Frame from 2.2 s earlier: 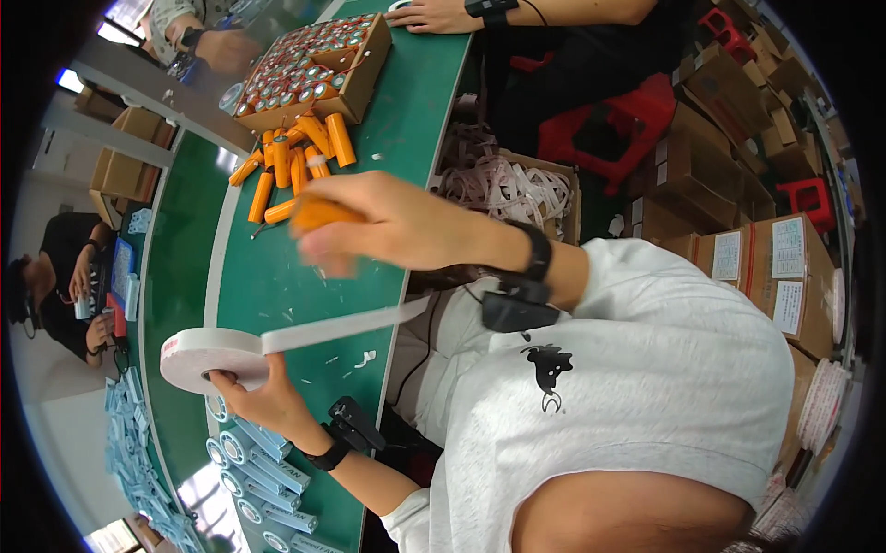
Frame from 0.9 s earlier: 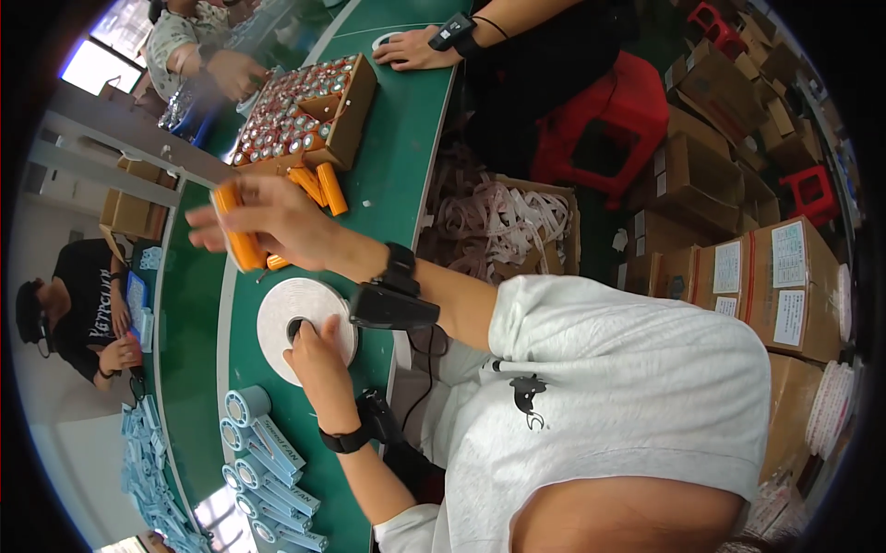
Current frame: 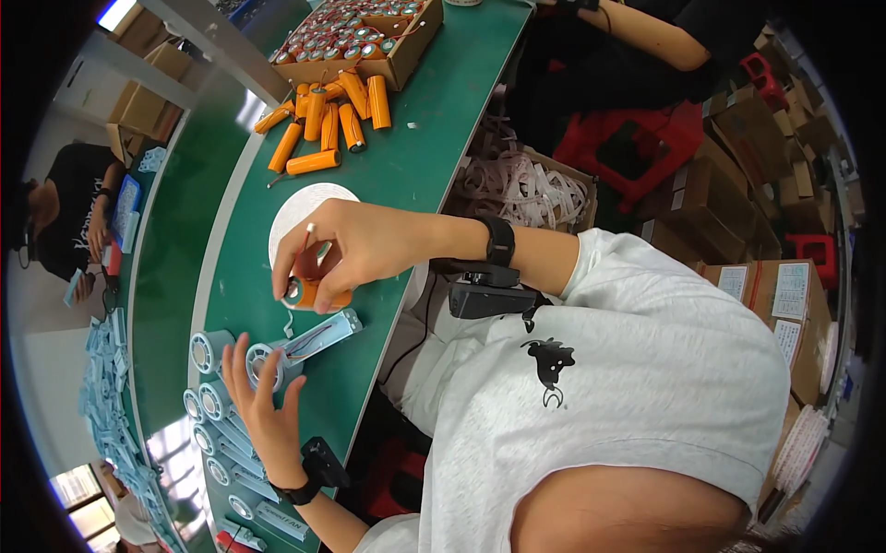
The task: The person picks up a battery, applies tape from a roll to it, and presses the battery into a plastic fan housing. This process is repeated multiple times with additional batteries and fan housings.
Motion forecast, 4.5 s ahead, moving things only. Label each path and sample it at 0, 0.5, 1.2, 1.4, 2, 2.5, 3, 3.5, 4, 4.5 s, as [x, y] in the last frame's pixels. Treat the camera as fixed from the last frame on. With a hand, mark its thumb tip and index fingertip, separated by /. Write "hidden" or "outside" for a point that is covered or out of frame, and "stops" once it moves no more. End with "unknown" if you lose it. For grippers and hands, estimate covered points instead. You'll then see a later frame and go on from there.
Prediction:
white foam tape roll: [313, 224] [313, 224] [313, 224] [313, 224] [313, 224] [324, 232] [211, 303] [224, 287] [320, 256] [309, 268]
orange battery: [317, 293] [285, 372] [293, 361] [295, 358] [182, 239] [221, 149] stops
orange battery: [313, 162] [313, 162] [313, 162] [313, 162] [295, 181] [381, 123] [389, 200] [237, 204] [264, 132] [282, 237]
light blue fan housing: [295, 351] [300, 359] [259, 368] [276, 369] [174, 258] [214, 134] stops
light blue fan housing: [216, 359] [216, 359] [216, 359] [216, 359] [216, 359] [216, 359] [216, 359] [216, 359] [216, 359] [261, 370]
left hand: [293, 375]/[271, 354] [299, 362]/[289, 357] [276, 355]/[260, 340] [292, 369]/[256, 338] [171, 270]/[150, 252] [351, 293]/[316, 243] [274, 311]/[204, 308] [288, 301]/[224, 293] [314, 308]/[286, 266] [231, 395]/[229, 353]
right hand: [326, 307]/[292, 296] [324, 350]/[297, 348] [314, 345]/[305, 347] [325, 344]/[307, 344] [299, 178]/[303, 169] [349, 168]/[357, 171] [365, 253]/[369, 244] [215, 247]/[223, 243] [228, 165]/[201, 141] [288, 286]/[236, 269]

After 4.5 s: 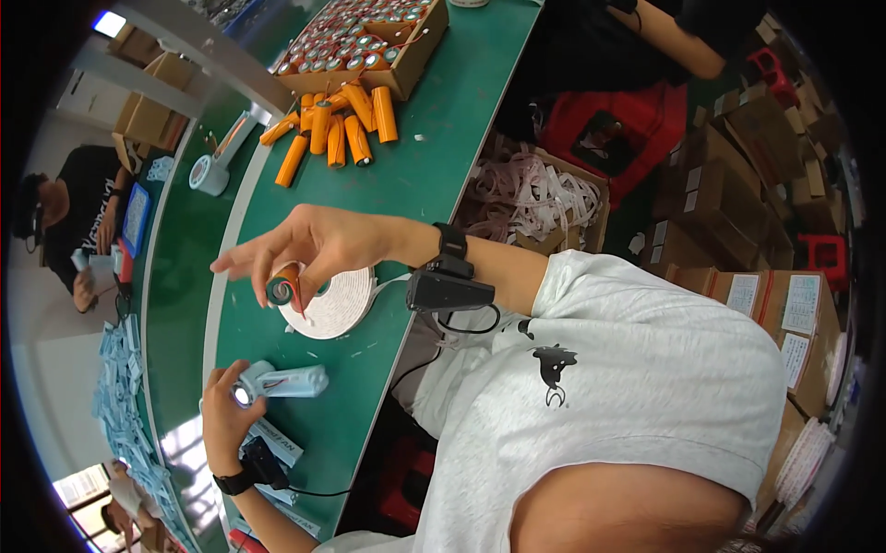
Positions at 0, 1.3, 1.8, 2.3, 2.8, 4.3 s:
white foam tape roll: [327, 293] [327, 293] [327, 293] [327, 293] [320, 276] [219, 318]
orange battery: [284, 286] hidden hidden [164, 259] [217, 136] [217, 136]
orange battery: [292, 160] [292, 160] [292, 160] [308, 181] [328, 208] [261, 269]
light blue fan housing: [274, 383] [256, 403] [273, 395] [158, 279] [204, 164] [204, 164]
left hand: [245, 405]/[243, 364] [270, 384]/[265, 376] [280, 385]/[257, 367] [164, 308]/[148, 290] [343, 342]/[309, 286] [278, 331]/[220, 311]
right hand: [296, 309]/[245, 296] [301, 378]/[295, 375] [300, 361]/[292, 364] [285, 181]/[285, 177] [332, 225]/[310, 197] [234, 285]/[228, 265]

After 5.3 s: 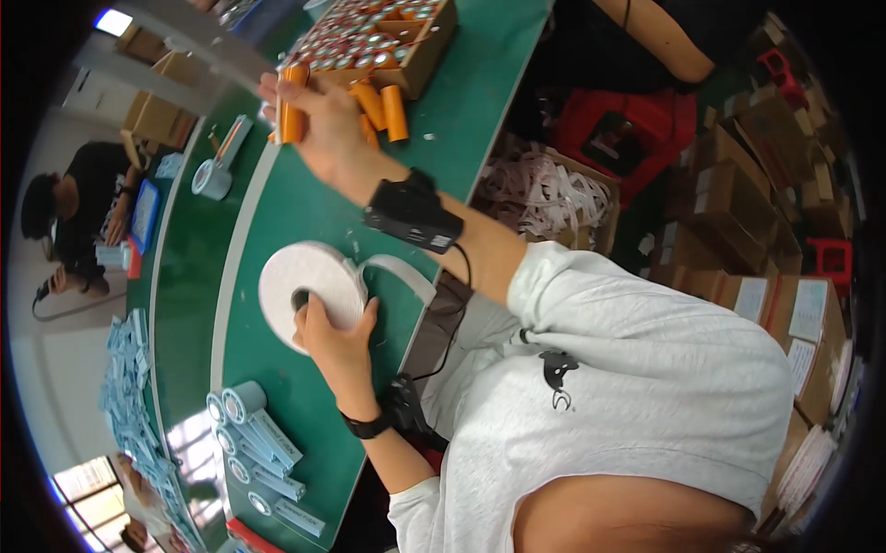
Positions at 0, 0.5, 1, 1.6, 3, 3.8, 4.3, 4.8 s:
white foam tape roll: [312, 296] [316, 294] [316, 294] [316, 294] [324, 275] [362, 447] [297, 489] [259, 397]
orange battery: [291, 104] [282, 295] [241, 406] [271, 395] [221, 154] stops
orange battery: [329, 127] [329, 127] [329, 127] [329, 127] [366, 195] [425, 354] [467, 398] [251, 356]
light blue fan housing: [256, 416] [267, 417] [279, 397] [274, 417] [209, 185] stops
left hand: [358, 308]/[316, 289] [241, 429]/[243, 390] [298, 401]/[283, 393] [263, 399]/[264, 396] [366, 322]/[326, 281] [421, 440]/[364, 440] [331, 439]/[282, 461] [304, 366]/[243, 386]
right hand: [286, 99]/[284, 87] [300, 297]/[277, 290] [269, 383]/[253, 383] [284, 370]/[280, 376] [381, 199]/[373, 182] [434, 393]/[415, 370] [482, 423]/[474, 400] [252, 378]/[262, 366]

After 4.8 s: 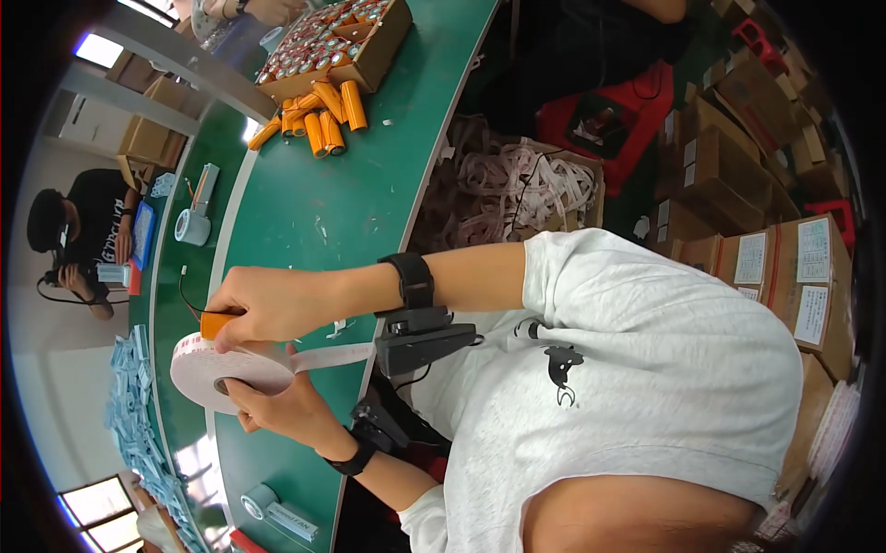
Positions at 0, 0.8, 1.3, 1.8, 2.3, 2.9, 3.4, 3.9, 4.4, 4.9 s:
white foam tape roll: [231, 373] [254, 234] [259, 228] stops
orange battery: [219, 325] [203, 56] [238, 214] [216, 330] [256, 345] [276, 345] [290, 344] [285, 361] hidden hidden
light blue fan housing: [274, 510] [274, 510] [267, 498] [275, 370] [268, 364] [272, 363] [277, 378] [277, 381] [276, 382] [268, 372]
left hand: [282, 351]/[223, 371] [294, 243]/[257, 236] [270, 500]/[240, 474] [269, 374]/[254, 380] [296, 374]/[283, 366] [286, 374]/[278, 370] [256, 380]/[247, 371] [292, 393]/[246, 375] [288, 392]/[246, 375] [276, 374]/[238, 356]
right hand: [220, 347]/[232, 340] [221, 48]/[208, 51] [265, 238]/[230, 226] [254, 344]/[235, 338] [286, 356]/[273, 350] [292, 349]/[281, 346] [283, 371]/[276, 370] [307, 366]/[281, 364] [299, 382]/[298, 369] [284, 369]/[297, 360]

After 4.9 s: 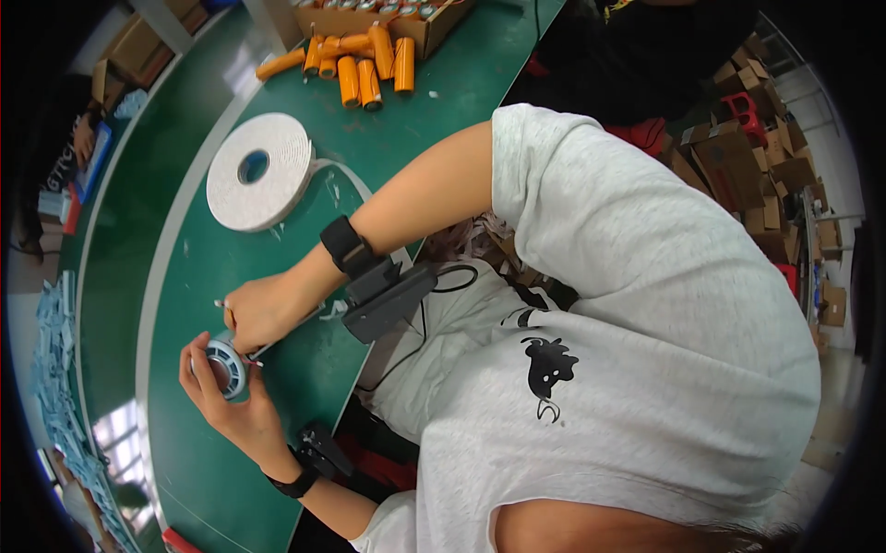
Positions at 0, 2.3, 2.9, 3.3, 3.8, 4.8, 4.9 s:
white foam tape roll: [259, 171] [135, 186] [132, 186] [132, 192] [103, 229] [235, 249] [238, 247]
orange battery: [280, 64] [313, 97] [271, 56] [145, 106] [162, 166] [175, 97] [173, 107]
light blue fan housing: [235, 362] outside stops
left hand: [243, 365]/[199, 338] [190, 206]/[125, 197] [186, 215]/[115, 203] [186, 225]/[142, 199] [144, 269]/[107, 235] [271, 293]/[219, 253] [271, 289]/[221, 250]
right hand: [246, 357]/[260, 346] [265, 154]/[274, 150] [235, 49]/[227, 63] [129, 133]/[137, 136] [130, 172]/[127, 178] [171, 82]/[148, 85] [168, 90]/[142, 94]

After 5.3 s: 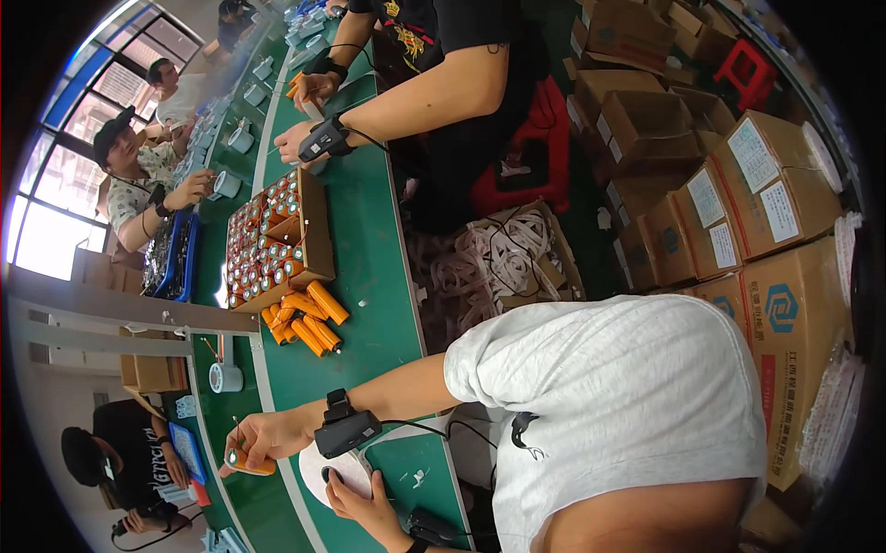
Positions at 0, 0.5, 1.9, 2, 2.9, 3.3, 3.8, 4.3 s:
white foam tape roll: [336, 473] [335, 470] [309, 475] stops
orange battery: [249, 462] [253, 460] [363, 531] [366, 533] [374, 533] [377, 540] [348, 534] [304, 484]
left hand: [375, 476]/[329, 474] [375, 474]/[331, 472] outside outside [326, 551]/[322, 551] outside outside [286, 546]/[246, 541]
right hand: [252, 470]/[228, 464] [249, 463]/[230, 452] [363, 532]/outside [373, 535]/outside [389, 530]/[321, 549] [394, 537]/outside [369, 535]/[294, 535] [308, 496]/[267, 475]

